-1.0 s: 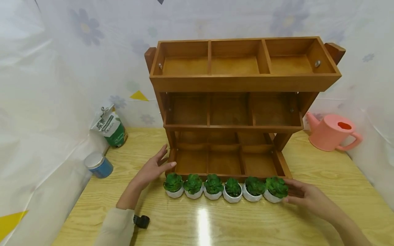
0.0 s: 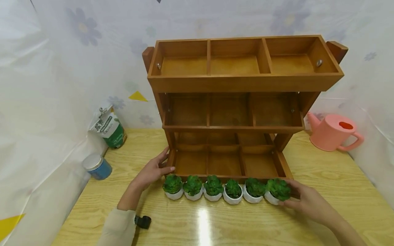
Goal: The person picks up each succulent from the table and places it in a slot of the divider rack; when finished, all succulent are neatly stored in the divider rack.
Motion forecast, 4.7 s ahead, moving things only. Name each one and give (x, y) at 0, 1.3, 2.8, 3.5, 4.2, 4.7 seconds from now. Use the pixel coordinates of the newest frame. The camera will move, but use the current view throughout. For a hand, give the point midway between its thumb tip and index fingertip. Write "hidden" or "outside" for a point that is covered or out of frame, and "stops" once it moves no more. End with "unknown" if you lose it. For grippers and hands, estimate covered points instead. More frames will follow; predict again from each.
succulent in white pot: (277, 191) (281, 165) (264, 162) (260, 163) stops
right hand: (280, 192) (286, 165) (269, 162) (265, 162) (264, 159) (271, 159)

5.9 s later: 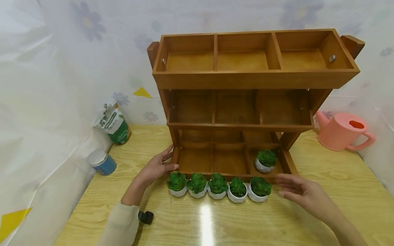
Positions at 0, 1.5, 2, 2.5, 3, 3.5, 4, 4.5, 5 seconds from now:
succulent in white pot: (259, 189) (259, 192) (263, 188) (263, 177) (248, 163) (236, 158) (230, 156) stops
right hand: (279, 185) (262, 191) (267, 187) (268, 175) (253, 162) (240, 157) (234, 155) (230, 157) (231, 156)

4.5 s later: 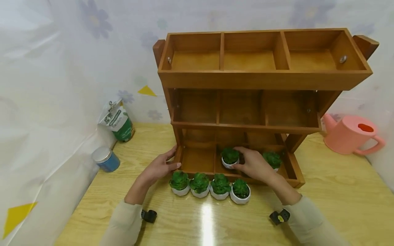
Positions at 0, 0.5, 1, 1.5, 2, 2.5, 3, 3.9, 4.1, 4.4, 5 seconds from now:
succulent in white pot: (240, 191) (240, 191) (240, 191) (240, 191) (240, 191) (240, 191) (240, 191) (240, 193) (241, 193) (245, 192) (236, 177)
right hand: (234, 157) (234, 156) (245, 156) (257, 166) (263, 178) (260, 186) (251, 189) (243, 192) (244, 192) (248, 191) (242, 176)

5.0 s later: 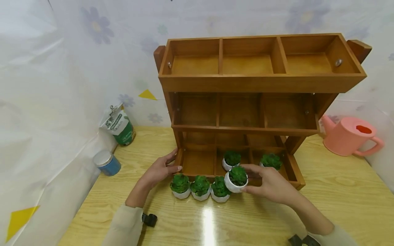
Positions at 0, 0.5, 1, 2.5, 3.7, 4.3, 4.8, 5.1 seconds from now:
succulent in white pot: (236, 179) (225, 166) (216, 160) (194, 160) stops
right hand: (242, 178) (230, 167) (221, 159) (197, 159) (204, 155) (228, 163) (244, 175) (242, 183)

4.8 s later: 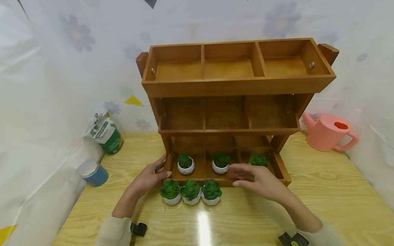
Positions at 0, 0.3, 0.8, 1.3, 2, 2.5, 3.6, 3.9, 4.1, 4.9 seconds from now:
succulent in white pot: (211, 192) (211, 192) (211, 192) (211, 193) (211, 197) (212, 195) (249, 153) (257, 144) (265, 134) (273, 109)
right hand: (232, 175) (231, 184) (221, 189) (218, 191) (213, 195) (213, 195) (252, 155) (261, 145) (269, 136) (276, 107)

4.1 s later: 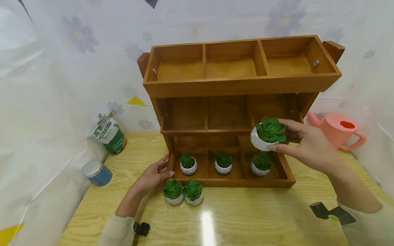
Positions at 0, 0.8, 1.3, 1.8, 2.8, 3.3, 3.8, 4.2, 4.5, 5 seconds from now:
succulent in white pot: (268, 134) (276, 109) (271, 108) (277, 116) stops
right hand: (272, 135) (279, 106) (274, 106) (275, 110) (290, 134) (244, 162) (225, 179) (215, 187) (210, 192) (205, 194)

